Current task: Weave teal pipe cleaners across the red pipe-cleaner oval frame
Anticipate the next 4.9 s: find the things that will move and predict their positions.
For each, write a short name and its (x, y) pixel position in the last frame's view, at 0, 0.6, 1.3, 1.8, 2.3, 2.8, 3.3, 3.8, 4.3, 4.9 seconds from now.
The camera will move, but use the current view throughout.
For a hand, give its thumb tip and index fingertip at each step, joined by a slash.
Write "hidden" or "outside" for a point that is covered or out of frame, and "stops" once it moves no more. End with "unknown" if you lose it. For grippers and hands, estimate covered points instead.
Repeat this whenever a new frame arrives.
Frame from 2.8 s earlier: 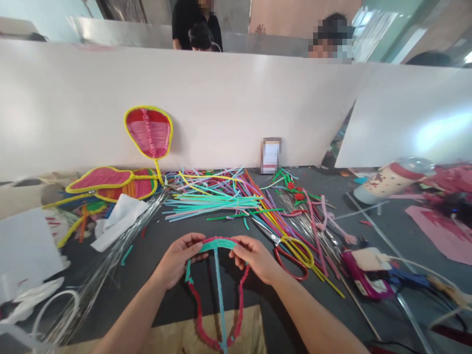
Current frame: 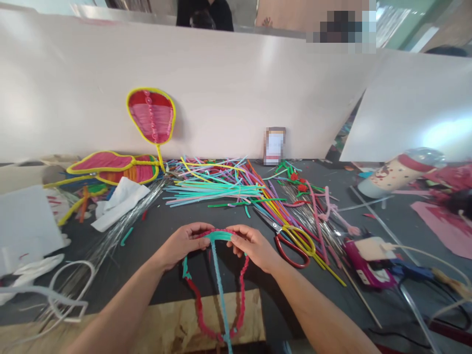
red pipe-cleaner oval frame with blue stem: (220, 285) (219, 284) (217, 275) (217, 278) (218, 279) (219, 281) (219, 283) (220, 294) (218, 296) (218, 297)
left hand: (212, 240)/(215, 229) (213, 240)/(214, 229) (211, 234)/(215, 230) (212, 234)/(214, 229) (213, 234)/(215, 230) (213, 234)/(216, 230) (214, 248)/(217, 229) (215, 248)/(221, 238) (216, 254)/(219, 234) (215, 256)/(220, 234)
right hand: (231, 236)/(225, 231) (230, 237)/(224, 232) (228, 238)/(223, 231) (228, 238)/(223, 231) (229, 238)/(224, 231) (229, 239)/(224, 231) (229, 238)/(224, 231) (227, 243)/(224, 234) (225, 254)/(221, 237) (223, 251)/(218, 239)

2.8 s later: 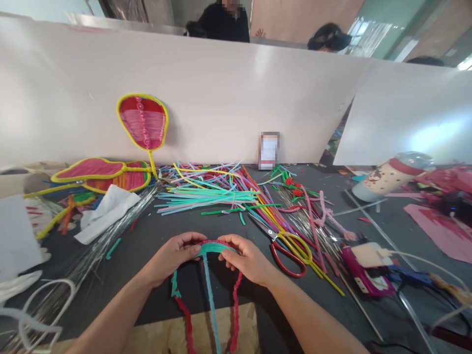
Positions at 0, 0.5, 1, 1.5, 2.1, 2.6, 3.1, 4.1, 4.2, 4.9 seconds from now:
red pipe-cleaner oval frame with blue stem: (211, 297) (212, 300) (212, 311) stops
left hand: (205, 246)/(209, 240) (206, 261)/(210, 239) (207, 260)/(215, 248) (208, 267)/(213, 245) (207, 269)/(213, 245) (207, 270)/(213, 241) (208, 266)/(212, 241) (208, 261)/(214, 240) (208, 260)/(214, 240) (210, 258)/(214, 242)
right hand: (222, 250)/(217, 241) (222, 249)/(218, 241) (220, 254)/(218, 244) (219, 266)/(214, 248) (215, 263)/(211, 250) (216, 262)/(212, 252) (216, 260)/(212, 252) (217, 260)/(212, 257) (216, 260)/(212, 257) (217, 259)/(211, 253)

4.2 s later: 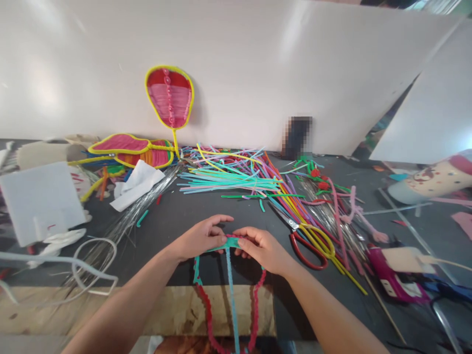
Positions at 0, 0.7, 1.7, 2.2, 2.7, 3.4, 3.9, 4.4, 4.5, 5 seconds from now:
red pipe-cleaner oval frame with blue stem: (231, 287) (233, 286) (236, 286) (247, 265) (240, 259) (234, 246) (236, 284) (232, 294) (232, 295) (234, 298)
left hand: (230, 238)/(234, 221) (232, 236)/(234, 223) (232, 237)/(232, 214) (220, 225)/(221, 217) (222, 231)/(224, 229) (215, 220)/(216, 219) (229, 237)/(231, 231) (231, 242)/(232, 237) (232, 242)/(231, 234) (234, 246)/(230, 234)
right hand: (238, 239)/(232, 236) (239, 239)/(231, 232) (243, 237)/(236, 224) (261, 217)/(252, 214) (260, 218)/(253, 214) (262, 218)/(255, 219) (243, 241)/(239, 227) (239, 243)/(231, 239) (239, 243)/(230, 241) (237, 247)/(235, 255)

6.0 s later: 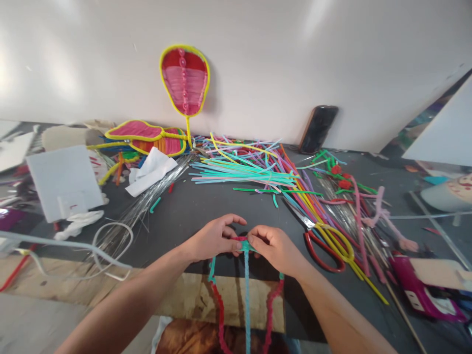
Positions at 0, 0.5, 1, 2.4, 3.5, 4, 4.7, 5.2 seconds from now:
red pipe-cleaner oval frame with blue stem: (247, 291) (246, 293) (257, 278) (245, 262) (235, 250) (246, 243) (217, 257) (221, 259)
left hand: (246, 245)/(245, 226) (243, 236)/(244, 221) (239, 227)/(237, 215) (235, 250)/(240, 221) (225, 346)/(244, 350) (242, 343)/(258, 333) (190, 349)/(210, 336) outside
right hand: (249, 236)/(248, 245) (249, 237)/(247, 245) (262, 225)/(260, 232) (278, 235)/(270, 216) (288, 226)/(280, 215) (285, 238)/(276, 227) (269, 185)/(260, 177) (268, 166)/(264, 167)

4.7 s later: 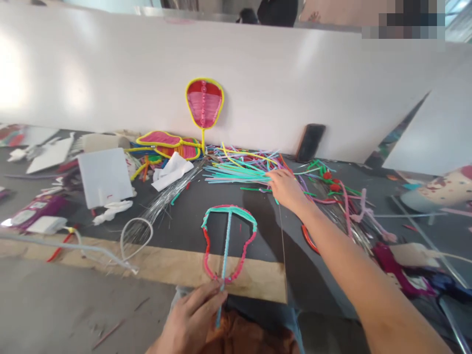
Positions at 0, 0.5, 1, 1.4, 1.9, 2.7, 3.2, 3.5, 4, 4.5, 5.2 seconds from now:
red pipe-cleaner oval frame with blue stem: (227, 244) (230, 247) (225, 237) (221, 237) (244, 242) (254, 244) (254, 244) (254, 244) (254, 244) (249, 239) (238, 226)
teal pipe cleaner: hidden hidden hidden (273, 130) (298, 113) (290, 129) (290, 144) (338, 133) (311, 222) (287, 210) (272, 227)
left hand: (209, 307)/(225, 296) (224, 314)/(226, 329) (223, 307)/(226, 313) (228, 308)/(229, 315) (236, 319)/(239, 323) (241, 233)/(243, 233) (274, 172)/(276, 175) (272, 175)/(274, 177) (246, 192)/(250, 186) (233, 187)/(238, 192) (232, 194)/(230, 195)
right hand: (271, 182)/(264, 176) (270, 168)/(266, 169) (255, 167)/(252, 167) (267, 147)/(268, 150) (280, 129)/(286, 130) (281, 143)/(283, 144) (284, 155)/(277, 155) (315, 143)/(308, 143) (292, 212)/(292, 210) (268, 205)/(262, 194) (258, 219)/(253, 219)

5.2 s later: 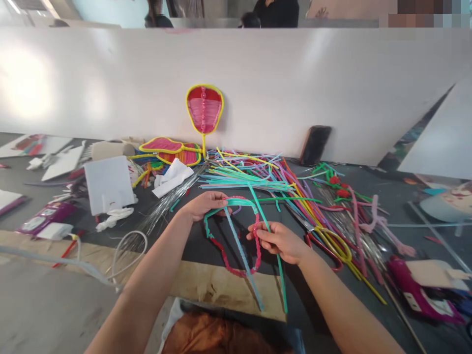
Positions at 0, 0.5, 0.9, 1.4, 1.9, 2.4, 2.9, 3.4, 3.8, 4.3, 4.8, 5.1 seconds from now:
red pipe-cleaner oval frame with blue stem: (235, 236) (236, 239) (238, 242) (237, 250) (243, 259) (243, 269) stops
teal pipe cleaner: (271, 239) (274, 241) (274, 235) (273, 233) (278, 228) (277, 229) (288, 229) (304, 245) (293, 243) (280, 247) (278, 246) (271, 242)
left hand: (230, 203)/(229, 203) (231, 207)/(232, 206) (236, 219)/(238, 208) (236, 225)/(243, 215) (244, 220)/(248, 220) (247, 225)/(251, 226) (232, 203)/(237, 200) (214, 231)/(221, 228) (225, 241)/(227, 237) (222, 239)/(227, 235) (217, 235)/(224, 238) (206, 226)/(213, 226)
right hand: (256, 230)/(252, 229) (257, 225)/(253, 228) (258, 220)/(255, 224) (261, 219)/(255, 218) (262, 219)/(256, 220) (261, 225)/(258, 214) (283, 227)/(275, 225) (278, 239)/(276, 245) (269, 236)/(268, 241) (254, 239)/(255, 242) (259, 245)/(257, 240) (271, 245)/(267, 234)

